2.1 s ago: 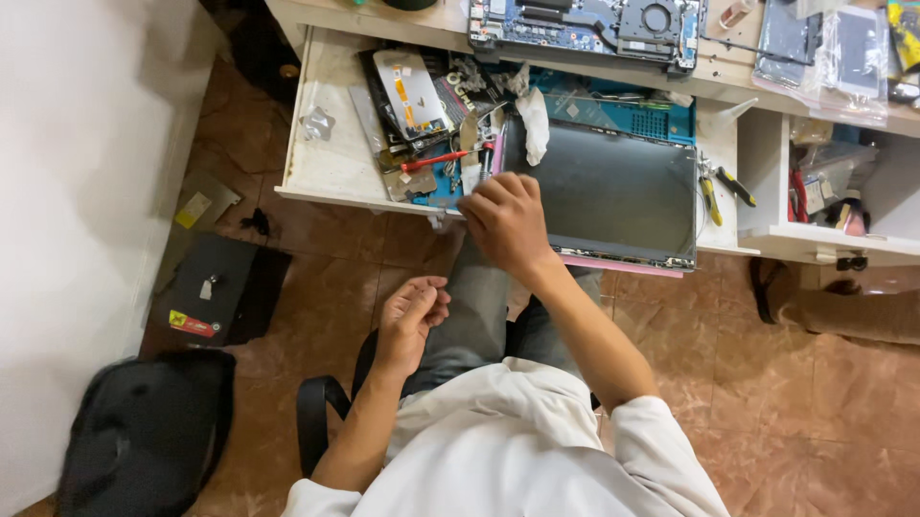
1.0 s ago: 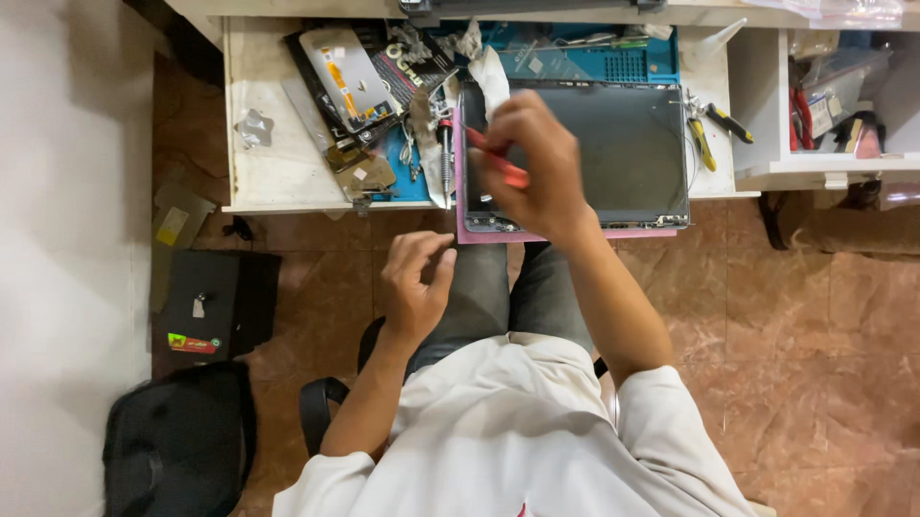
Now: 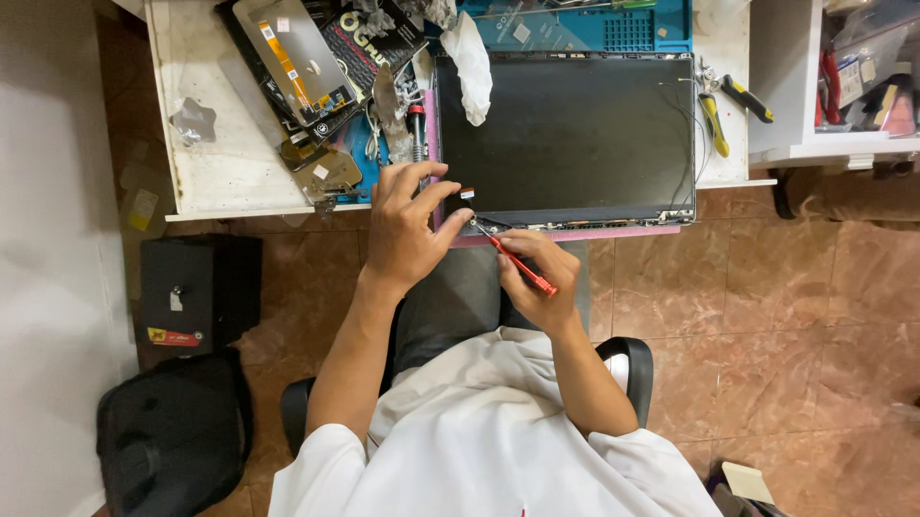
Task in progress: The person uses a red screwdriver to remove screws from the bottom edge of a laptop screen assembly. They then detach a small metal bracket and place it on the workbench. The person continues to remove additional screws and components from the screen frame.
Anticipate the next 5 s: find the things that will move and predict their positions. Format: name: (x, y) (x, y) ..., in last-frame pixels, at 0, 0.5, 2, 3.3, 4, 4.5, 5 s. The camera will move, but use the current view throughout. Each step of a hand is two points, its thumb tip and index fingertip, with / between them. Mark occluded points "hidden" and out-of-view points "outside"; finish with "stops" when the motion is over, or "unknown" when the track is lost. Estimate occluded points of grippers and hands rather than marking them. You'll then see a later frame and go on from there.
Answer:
left hand: (469, 216)/(460, 197) (468, 215)/(460, 194) (468, 214)/(459, 195) (469, 215)/(458, 195) (469, 218)/(459, 196) (467, 220)/(456, 201) (333, 238)/(332, 240)

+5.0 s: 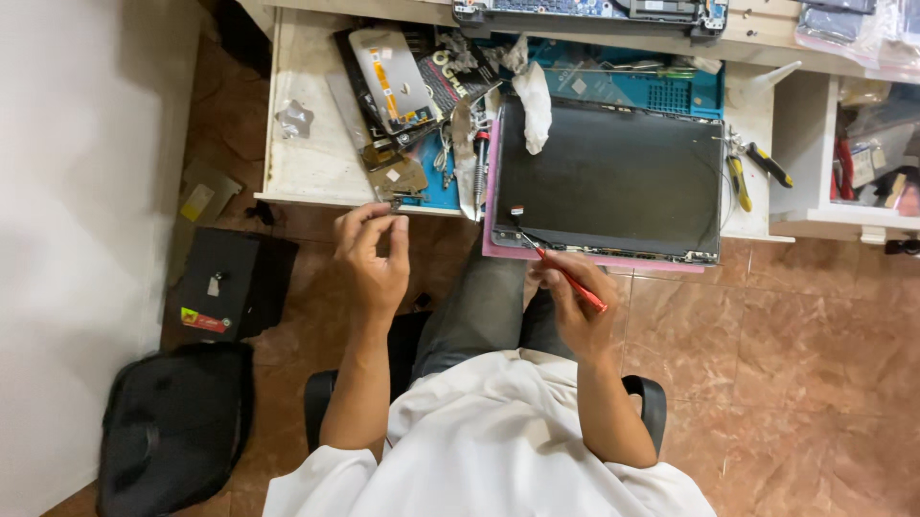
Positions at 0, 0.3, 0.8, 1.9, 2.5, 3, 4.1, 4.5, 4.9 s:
red screwdriver: (566, 277) (575, 277) (552, 261) (435, 164) stops
small metal hinge bracket: (394, 205) (391, 202) (388, 196) (510, 278) (524, 253) (526, 242) (511, 235) (513, 237) (512, 243)
left hand: (405, 224)/(402, 227) (413, 228)/(395, 204) (379, 211)/(378, 207) (510, 307)/(507, 306) (503, 245)/(497, 236) (513, 222)/(506, 217) (509, 217)/(505, 214) (506, 227)/(502, 217) (497, 264)/(515, 246)
right hand: (546, 276)/(543, 262) (552, 278)/(548, 263) (535, 260)/(531, 241) (512, 304)/(505, 296) (531, 280)/(528, 275) (526, 268)/(521, 273) (511, 261)/(505, 261) (516, 261)/(508, 260) (511, 260)/(515, 249)

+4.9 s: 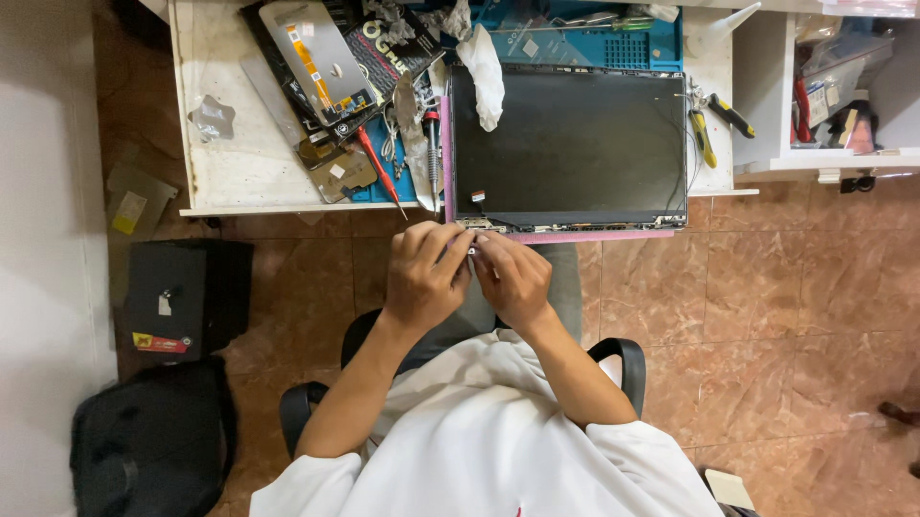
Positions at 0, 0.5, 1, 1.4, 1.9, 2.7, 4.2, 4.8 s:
small metal hinge bracket: (474, 237) (486, 230) (485, 228) (487, 227) (491, 227) (491, 228) (479, 237) (478, 233)
left hand: (461, 260)/(478, 240) (477, 249)/(480, 237) (479, 247)/(479, 234) (475, 239)/(477, 234) (483, 230)/(480, 237) (481, 232)/(482, 235) (485, 256)/(469, 236) (485, 260)/(472, 244)
right hand: (475, 256)/(478, 244) (505, 248)/(510, 241) (506, 238)/(500, 239) (499, 235)/(500, 242) (500, 239)/(505, 248) (492, 241)/(503, 250) (498, 243)/(501, 238) (501, 240)/(499, 237)

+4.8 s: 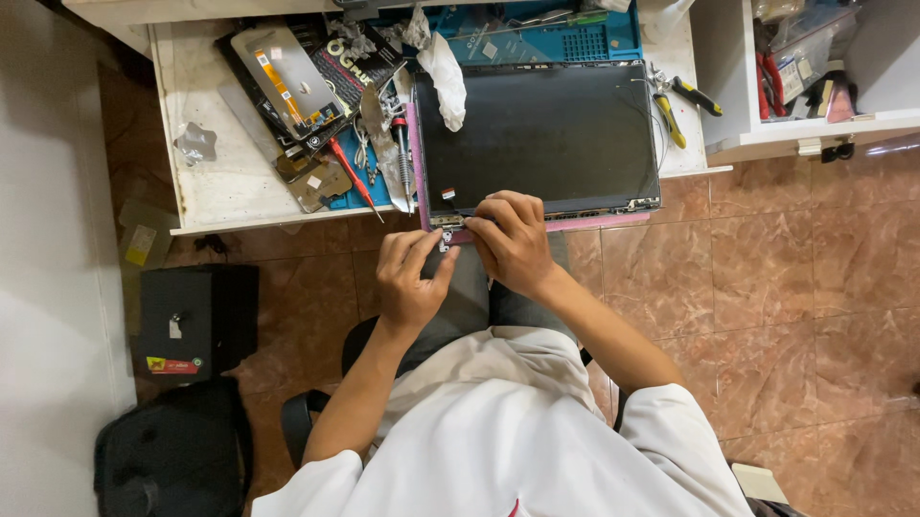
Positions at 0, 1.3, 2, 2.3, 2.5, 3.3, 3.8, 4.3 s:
small metal hinge bracket: (448, 228) (460, 285) (455, 289) (455, 289) (454, 289) (453, 291) (453, 292) (344, 241)
left hand: (458, 254)/(443, 240) (455, 305)/(446, 292) (449, 306)/(441, 293) (448, 307)/(439, 294) (446, 306)/(439, 293) (445, 308)/(438, 294) (446, 310)/(439, 296) (342, 268)/(325, 257)
right hand: (471, 234)/(469, 231) (503, 288)/(504, 278) (482, 234)/(483, 233) (484, 232)/(482, 232) (487, 234)/(488, 234) (482, 235)/(483, 236) (482, 233)/(483, 235) (497, 276)/(498, 273)

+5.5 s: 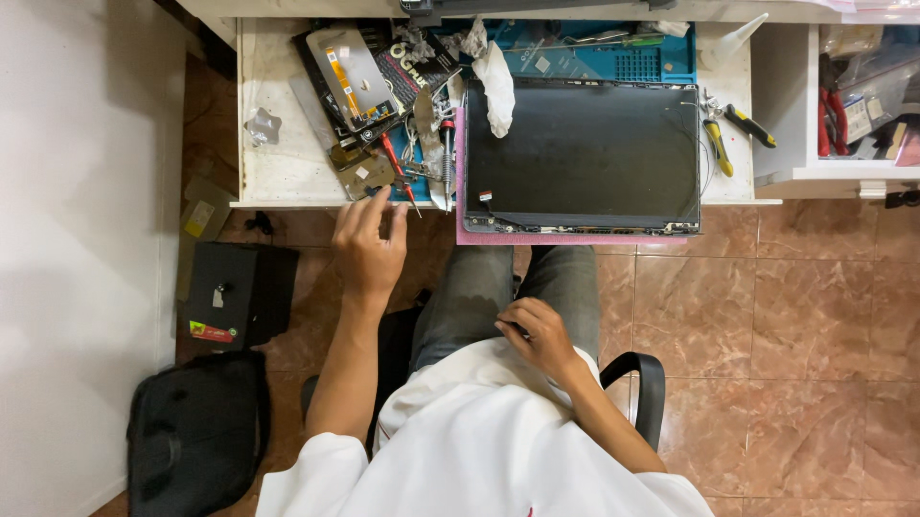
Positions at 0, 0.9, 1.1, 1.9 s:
left hand: (406, 211)/(394, 197) (457, 251)/(467, 233) (467, 252)/(477, 239) (495, 218)/(486, 212)
right hand: (500, 329)/(500, 327) (696, 248)/(704, 245) (697, 240)/(708, 238) (582, 288)/(579, 283)

